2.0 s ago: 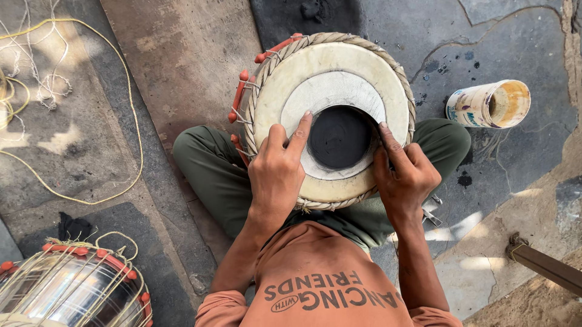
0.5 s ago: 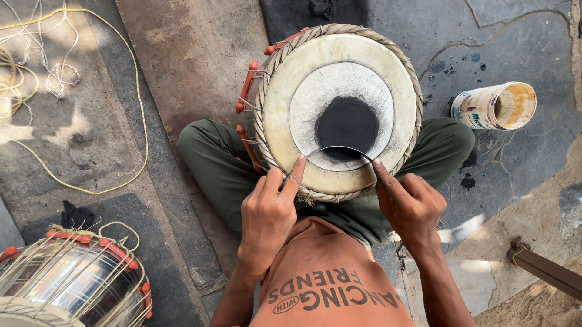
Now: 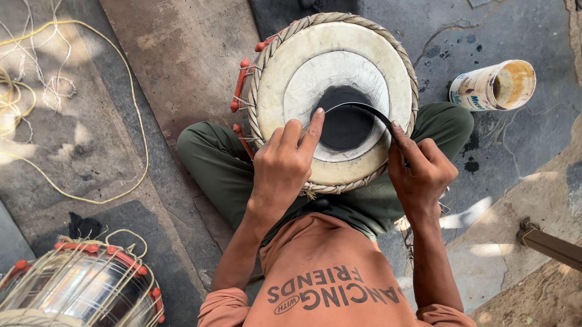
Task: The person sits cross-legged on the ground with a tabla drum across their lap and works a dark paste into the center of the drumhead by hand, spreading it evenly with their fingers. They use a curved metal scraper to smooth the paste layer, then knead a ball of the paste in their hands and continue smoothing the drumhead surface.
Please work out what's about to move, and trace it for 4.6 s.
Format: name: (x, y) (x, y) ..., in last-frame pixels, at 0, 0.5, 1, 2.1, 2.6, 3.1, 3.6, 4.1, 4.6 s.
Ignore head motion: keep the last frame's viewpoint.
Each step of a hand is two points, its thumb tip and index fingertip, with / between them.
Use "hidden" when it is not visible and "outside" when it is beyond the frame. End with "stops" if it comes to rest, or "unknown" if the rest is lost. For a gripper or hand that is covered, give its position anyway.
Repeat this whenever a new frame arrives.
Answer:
curved metal scraper: (355, 104) (340, 138) (339, 145) (343, 101) (344, 89) (345, 102) (338, 145) (392, 91) (438, 114)
left hand: (295, 142)/(319, 110) (276, 171)/(302, 142) (274, 183)/(299, 155) (278, 142)/(301, 112) (279, 131)/(302, 98) (280, 141)/(300, 114) (278, 178)/(289, 158) (350, 180)/(345, 180) (361, 185)/(362, 176)
right hand: (397, 143)/(397, 130) (385, 162)/(384, 151) (381, 169)/(377, 159) (385, 132)/(382, 116) (385, 135)/(381, 122) (387, 134)/(384, 122) (390, 150)/(384, 143) (388, 159)/(381, 143) (379, 164)/(374, 159)

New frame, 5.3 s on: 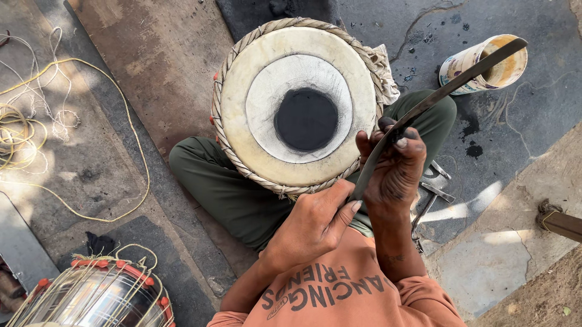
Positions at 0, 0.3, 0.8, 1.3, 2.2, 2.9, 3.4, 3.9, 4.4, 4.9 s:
curved metal scraper: (423, 106) (412, 117) (280, 77) (248, 110) (246, 124) (271, 103) (292, 74) (217, 22) (242, 17) (244, 26)
black cloth: (275, 11) (275, 11) (275, 11) (275, 11) outside outside (251, 15) stops
left hand: (355, 205)/(352, 196) (361, 211)/(354, 203) (297, 162)/(295, 165) (268, 160)/(266, 163) (262, 168)/(266, 165) (272, 158)/(274, 156) (272, 151)/(273, 151) (216, 68)/(219, 71) (240, 51)/(238, 52) (241, 49)/(238, 49)
right hand: (402, 139)/(397, 127) (432, 116)/(425, 101) (444, 57)/(450, 58) (344, 4)/(342, 4) outside (290, 12)/(275, 1) outside (345, 160)/(328, 133) (336, 141)/(330, 108) (314, 161)/(303, 129)

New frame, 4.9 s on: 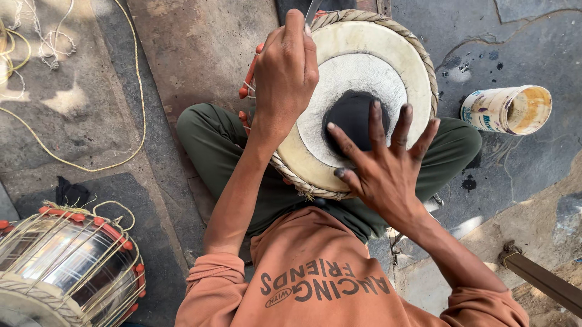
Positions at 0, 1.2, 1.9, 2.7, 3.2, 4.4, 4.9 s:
curved metal scraper: (315, 7) (305, 22) (310, 13) (314, 7) outside hidden hidden
left hand: (304, 31)/(300, 30) (299, 32)/(297, 16) (300, 33)/(298, 29) (302, 36)/(301, 33) (296, 36)/(295, 39) outside outside
right hand: (340, 166)/(336, 131) (362, 165)/(357, 131) (368, 156)/(367, 123) (351, 169)/(353, 133) (389, 157)/(399, 118) (345, 147)/(336, 114) (351, 151)/(349, 115)

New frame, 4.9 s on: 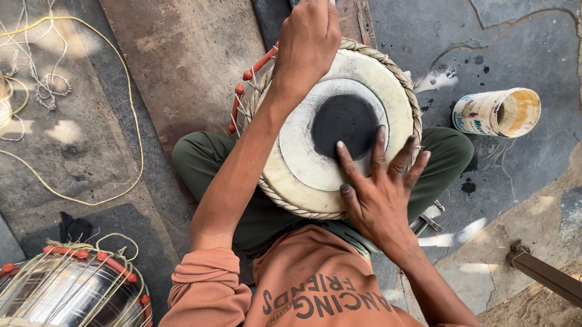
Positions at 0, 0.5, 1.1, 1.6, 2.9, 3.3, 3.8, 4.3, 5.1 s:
left hand: (330, 4)/(328, 11) (329, 6)/outside (333, 8)/(330, 5) (331, 11)/outside stops
right hand: (344, 170)/(339, 135) (355, 159)/(355, 122) (354, 159)/(355, 125) (358, 153)/(359, 118) (357, 159)/(356, 125) (344, 147)/(339, 114) (326, 164)/(324, 129) (334, 173)/(338, 136) (329, 156)/(324, 124)

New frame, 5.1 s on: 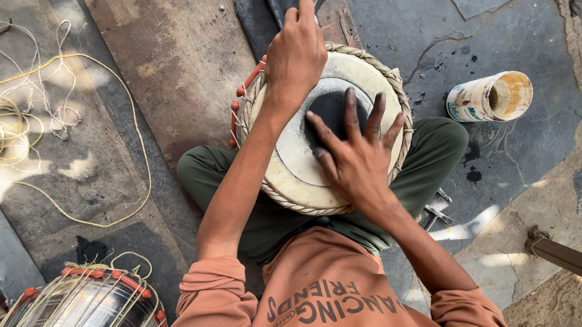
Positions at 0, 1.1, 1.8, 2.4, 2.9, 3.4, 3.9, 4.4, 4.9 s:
left hand: (314, 23)/(307, 5) (263, 8)/(262, 14) (308, 19)/(296, 1) (298, 15)/(289, 14) (299, 17)/(288, 9) (298, 18)/(287, 11) (298, 21)/(287, 7) (302, 20)/(290, 10) (303, 18)/(290, 8)
right hand: (324, 155)/(315, 124) (332, 170)/(314, 141) (339, 159)/(334, 125) (333, 159)/(327, 124) (317, 154)/(302, 127) (314, 173)/(308, 141) (334, 153)/(328, 120) (314, 153)/(307, 120) (316, 173)/(309, 139)

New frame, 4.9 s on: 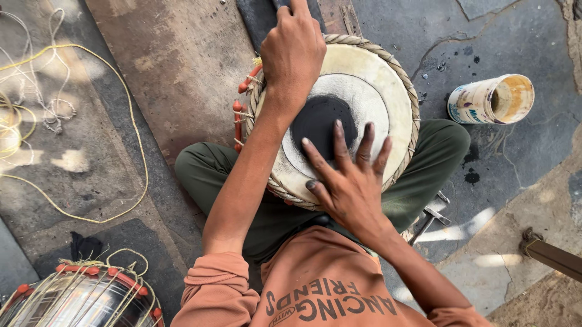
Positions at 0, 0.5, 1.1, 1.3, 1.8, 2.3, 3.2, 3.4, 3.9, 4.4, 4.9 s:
tabla drum with cream head and black center: (333, 123) (333, 124) (333, 124) (334, 122) (332, 120) (340, 112) stops
curved metal scraper: hidden outside outside hidden hidden hidden hidden hidden (342, 81) (341, 138) (396, 165)
left hand: (309, 13)/(295, 2) (309, 17)/(298, 7) (310, 17)/(300, 8) (312, 16)/(301, 6) (305, 17)/(296, 11) (286, 23)/(278, 20) (302, 33)/(294, 28) (304, 33)/(295, 27) (287, 112)/(287, 111) (284, 181)/(293, 169) (332, 229)/(327, 245)
right hand: (318, 172)/(312, 137) (335, 166)/(337, 129) (341, 159)/(342, 123) (320, 177)/(316, 141) (357, 152)/(378, 118) (350, 170)/(341, 142) (332, 170)/(330, 135) (348, 142)/(346, 109) (394, 105)/(433, 67) (401, 137)/(386, 126) (404, 182)/(461, 210)

